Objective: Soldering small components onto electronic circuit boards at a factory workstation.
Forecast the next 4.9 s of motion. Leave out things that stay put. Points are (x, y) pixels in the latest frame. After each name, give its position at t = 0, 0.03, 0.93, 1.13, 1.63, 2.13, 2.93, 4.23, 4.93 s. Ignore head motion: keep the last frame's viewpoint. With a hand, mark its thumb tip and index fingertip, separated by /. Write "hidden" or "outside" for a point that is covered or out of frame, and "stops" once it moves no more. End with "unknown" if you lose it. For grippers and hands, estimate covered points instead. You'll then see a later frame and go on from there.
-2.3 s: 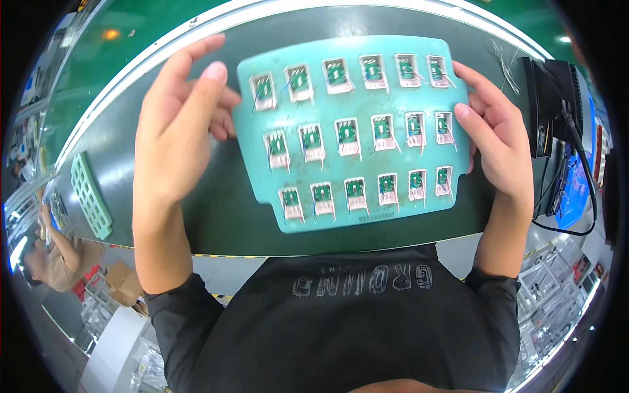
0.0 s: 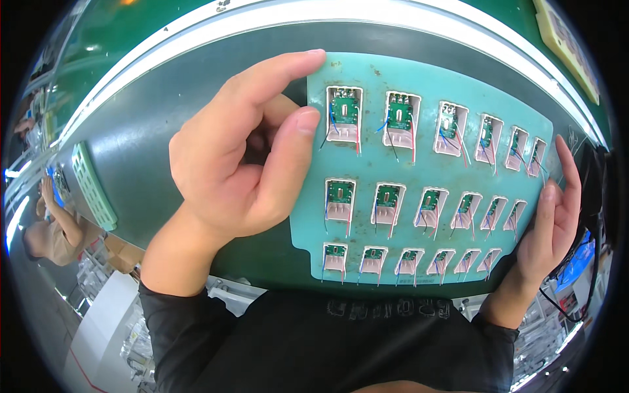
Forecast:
teal tray of circuit boards: (448, 208) (449, 208) (456, 204) (460, 204) (476, 196) (467, 186) (475, 198) (479, 219) (469, 227)
black-handled soldering iron: (598, 228) (598, 228) (598, 228) (598, 228) (598, 228) (598, 228) (599, 254) hidden (357, 356)
left hand: (291, 115)/(300, 55) (291, 115)/(300, 54) (300, 99)/(329, 44) (304, 101)/(330, 39) (325, 91)/(354, 43) (315, 244)/(343, 18) (351, 242)/(367, 103) (345, 249)/(366, 99) (349, 217)/(349, 92)
right hand: (549, 181)/(560, 140) (549, 181)/(558, 140) (552, 179)/(548, 141) (554, 179)/(550, 142) (564, 168)/(565, 138) (572, 263)/(579, 244) (598, 234)/(596, 222) unknown

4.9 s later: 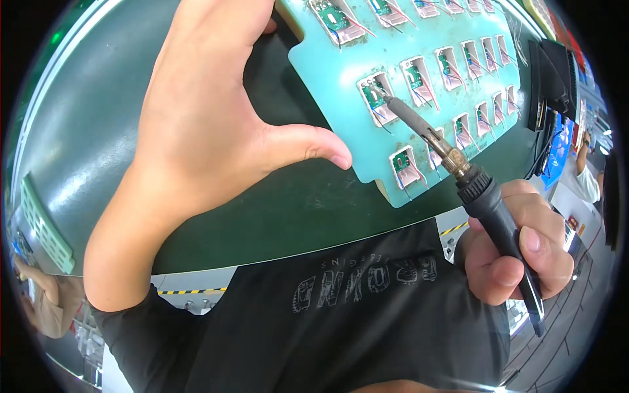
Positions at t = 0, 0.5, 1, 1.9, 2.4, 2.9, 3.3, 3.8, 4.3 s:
black-handled soldering iron: (476, 189) (475, 183) (486, 192) (483, 180) (488, 189) (484, 182) (535, 203) hidden hidden
right hand: (505, 292)/(540, 234) (496, 284)/(533, 218) (499, 296)/(537, 234) (488, 288)/(531, 227) (492, 293)/(532, 236) (490, 292)/(533, 232) (533, 303)/(561, 248) unknown

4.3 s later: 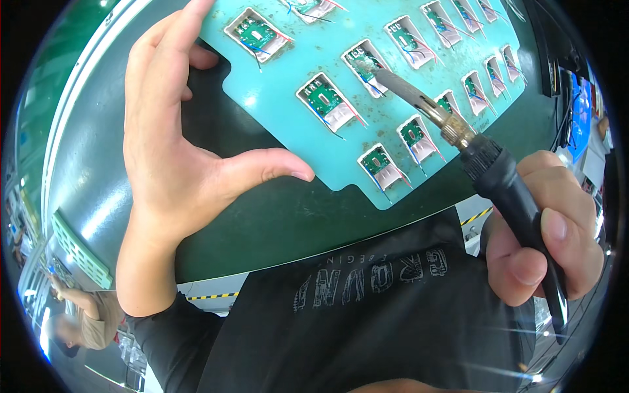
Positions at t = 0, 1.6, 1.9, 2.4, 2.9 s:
black-handled soldering iron: hidden (477, 147) (486, 160) (484, 149) (487, 157)

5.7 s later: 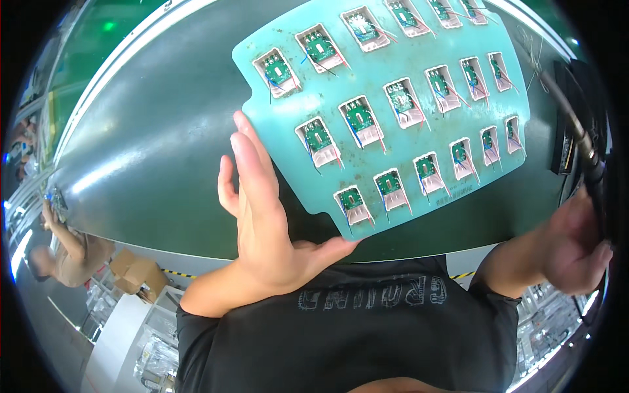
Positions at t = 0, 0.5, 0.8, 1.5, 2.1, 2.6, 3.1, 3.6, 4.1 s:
teal tray of circuit boards: (424, 95) (435, 101) (437, 97) (433, 97) (431, 95) (429, 94) (434, 93) (439, 92) (444, 91)
black-handled soldering iron: (592, 169) (533, 211) (496, 193) (481, 190) (478, 177) (494, 198) (484, 185) (482, 186) (493, 195)
left hand: (357, 226)/(225, 130) (345, 223)/(237, 130) (343, 222)/(224, 135) (339, 224)/(222, 135) unknown

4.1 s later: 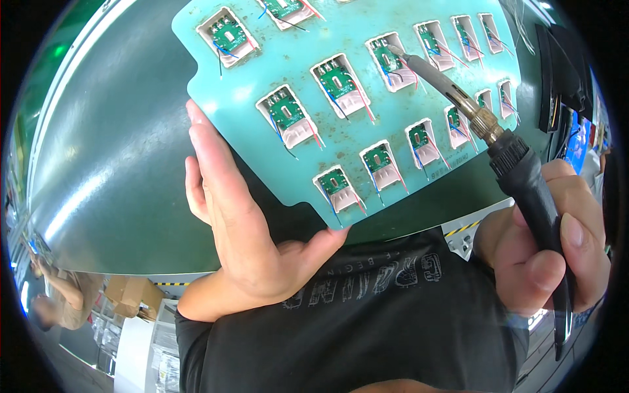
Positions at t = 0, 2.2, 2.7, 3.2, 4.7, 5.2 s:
teal tray of circuit boards: (414, 54) (365, 1) (397, 26) (424, 54) (410, 15) (372, 14)
black-handled soldering iron: (511, 159) hidden hidden (599, 159) (521, 254) (506, 253)

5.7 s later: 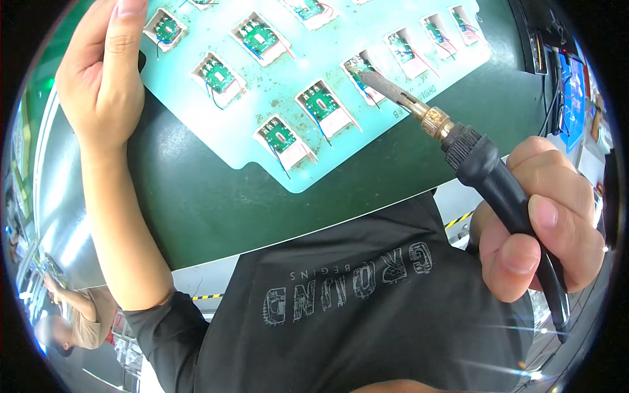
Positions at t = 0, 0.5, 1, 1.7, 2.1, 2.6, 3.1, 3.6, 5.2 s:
teal tray of circuit boards: (333, 4) (326, 5) (323, 6) (324, 7) (325, 7) (325, 7) (325, 7) (326, 8) (316, 17)
black-handled soldering iron: (467, 151) (485, 151) (478, 141) (481, 148) (476, 141) (492, 153) (478, 140) (515, 163) hidden
left hand: (120, 9)/outside outside stops
right hand: (514, 272)/(552, 200) (530, 263)/(567, 197) (526, 256)/(558, 183) (521, 255)/(559, 193) (519, 247)/(562, 180) (532, 262)/(571, 203) (515, 244)/(558, 184) (557, 279)/(570, 232) unknown

